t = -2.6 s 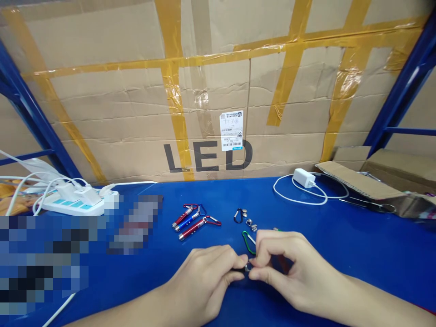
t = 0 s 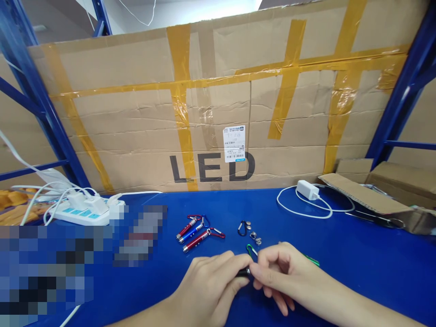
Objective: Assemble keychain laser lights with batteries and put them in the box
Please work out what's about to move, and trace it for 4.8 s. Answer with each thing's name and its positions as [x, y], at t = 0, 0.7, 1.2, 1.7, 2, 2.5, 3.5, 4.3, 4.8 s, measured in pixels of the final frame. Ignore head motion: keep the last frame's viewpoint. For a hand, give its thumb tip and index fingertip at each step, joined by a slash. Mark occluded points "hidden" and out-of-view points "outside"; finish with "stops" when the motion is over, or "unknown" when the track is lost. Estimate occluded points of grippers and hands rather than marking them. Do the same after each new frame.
black laser light body: [241, 272] [241, 272] [242, 273] [241, 270] [241, 269] [238, 263] [243, 282] [238, 268] [243, 284]
silver end cap: [249, 272] [248, 271] [249, 271] [248, 268] [248, 267] [246, 260] [252, 280] [248, 267] [253, 285]
left hand: [243, 274]/[251, 279] [242, 273]/[252, 276] [244, 275]/[253, 279] [241, 272]/[249, 278] [241, 271]/[252, 273] [238, 267]/[251, 258] [238, 277]/[244, 292] [236, 270]/[251, 277] [243, 284]/[254, 296]
right hand: [242, 271]/[258, 289] [244, 270]/[259, 290] [242, 268]/[257, 291] [243, 270]/[262, 287] [242, 269]/[262, 285] [256, 266]/[245, 252] [241, 295]/[265, 291] [258, 271]/[251, 274] [248, 280]/[258, 292]

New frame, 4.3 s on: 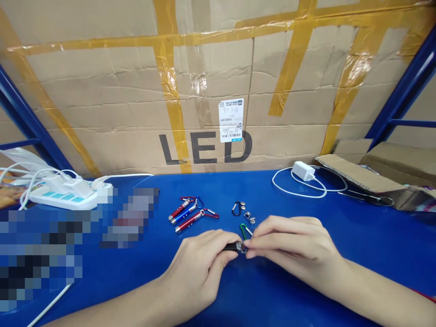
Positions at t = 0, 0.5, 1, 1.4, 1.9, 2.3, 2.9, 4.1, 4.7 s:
black laser light body: [231, 247] [236, 262] [233, 261] [233, 259] [234, 257] [234, 252] [236, 255] [237, 262] [236, 258]
silver end cap: [241, 247] [246, 263] [243, 262] [243, 260] [243, 256] [244, 253] [244, 257] [245, 263] [242, 258]
left hand: [229, 249]/[244, 255] [235, 262]/[246, 273] [233, 262]/[244, 270] [233, 260]/[245, 265] [233, 257]/[244, 256] [236, 252]/[252, 248] [234, 254]/[253, 254] [235, 262]/[244, 275] [233, 257]/[242, 263]
right hand: [252, 250]/[244, 253] [240, 259]/[251, 270] [236, 269]/[255, 269] [237, 269]/[259, 265] [236, 265]/[258, 263] [239, 258]/[258, 261] [239, 261]/[258, 260] [245, 261]/[252, 269] [234, 257]/[256, 266]

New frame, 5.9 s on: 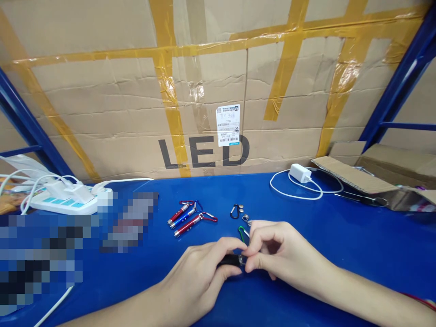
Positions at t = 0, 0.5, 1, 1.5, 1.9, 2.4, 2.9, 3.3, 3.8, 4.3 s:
black laser light body: [231, 260] [236, 282] [233, 273] [229, 262] [229, 255] [229, 254] [231, 258] [232, 258] [235, 257] [230, 260]
silver end cap: [242, 260] [248, 283] [242, 274] [240, 262] [237, 254] [237, 252] [239, 258] [239, 258] [242, 258] [240, 261]
left hand: [233, 261]/[249, 252] [241, 289]/[261, 274] [237, 275]/[252, 273] [237, 265]/[244, 261] [234, 256]/[246, 255] [232, 257]/[243, 257] [233, 261]/[247, 264] [235, 261]/[247, 263] [237, 258]/[245, 258] [240, 263]/[239, 265]
right hand: [235, 264]/[248, 267] [238, 291]/[260, 292] [232, 276]/[258, 281] [232, 269]/[255, 270] [233, 260]/[254, 262] [251, 252]/[241, 255] [248, 253]/[248, 266] [250, 254]/[249, 267] [249, 253]/[249, 266] [248, 255]/[251, 271]

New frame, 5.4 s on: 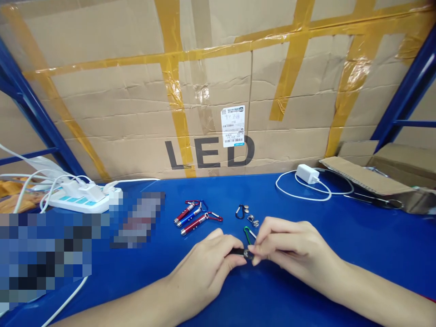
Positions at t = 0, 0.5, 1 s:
black laser light body: [238, 253] [241, 262] [241, 262]
left hand: [239, 252]/[245, 261] [240, 262]/[254, 271] [237, 261]/[246, 272]
right hand: [255, 249]/[254, 264] [252, 254]/[256, 271] [244, 261]/[263, 269]

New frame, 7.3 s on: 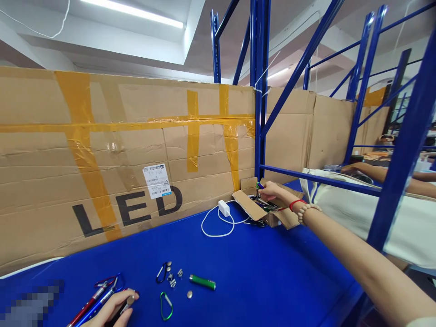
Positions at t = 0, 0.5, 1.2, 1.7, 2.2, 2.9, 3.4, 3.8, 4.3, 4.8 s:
black laser light body: hidden hidden [109, 313] outside outside outside outside outside outside outside
silver end cap: hidden hidden [115, 301] [106, 310] [107, 315] [99, 314] [110, 320] [107, 319] [108, 321] [111, 317]
black carabiner clip: hidden [258, 191] [215, 198] [138, 312] outside [129, 326] [130, 322] [133, 320] outside [133, 321]

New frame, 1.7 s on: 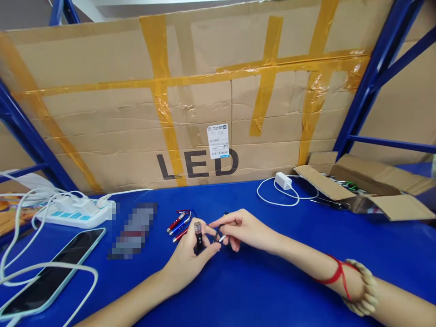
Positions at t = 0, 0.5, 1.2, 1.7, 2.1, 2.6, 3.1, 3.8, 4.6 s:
black laser light body: [199, 240] [199, 241] [193, 240] [198, 245] [198, 243] [197, 245] [199, 243] [200, 243] [201, 249]
silver end cap: [198, 226] [198, 230] [193, 227] [199, 234] [198, 232] [199, 234] [200, 232] [202, 234] [203, 241]
black carabiner clip: [219, 236] [216, 248] [215, 243] [214, 241] [217, 240] [216, 247] [215, 241] [213, 234] [217, 239]
left hand: [218, 241]/[208, 237] [213, 236]/[205, 243] [213, 239]/[200, 237] [217, 244]/[206, 240] [215, 238]/[206, 239] [213, 240]/[206, 240] [211, 240]/[205, 238] [211, 237]/[206, 240] [212, 242]/[205, 248]
right hand: [222, 229]/[207, 226] [215, 245]/[209, 243] [215, 250]/[217, 253] [220, 241]/[215, 243] [222, 238]/[219, 240] [215, 255]/[214, 251] [219, 245]/[214, 243] [221, 237]/[211, 232] [219, 245]/[216, 243]

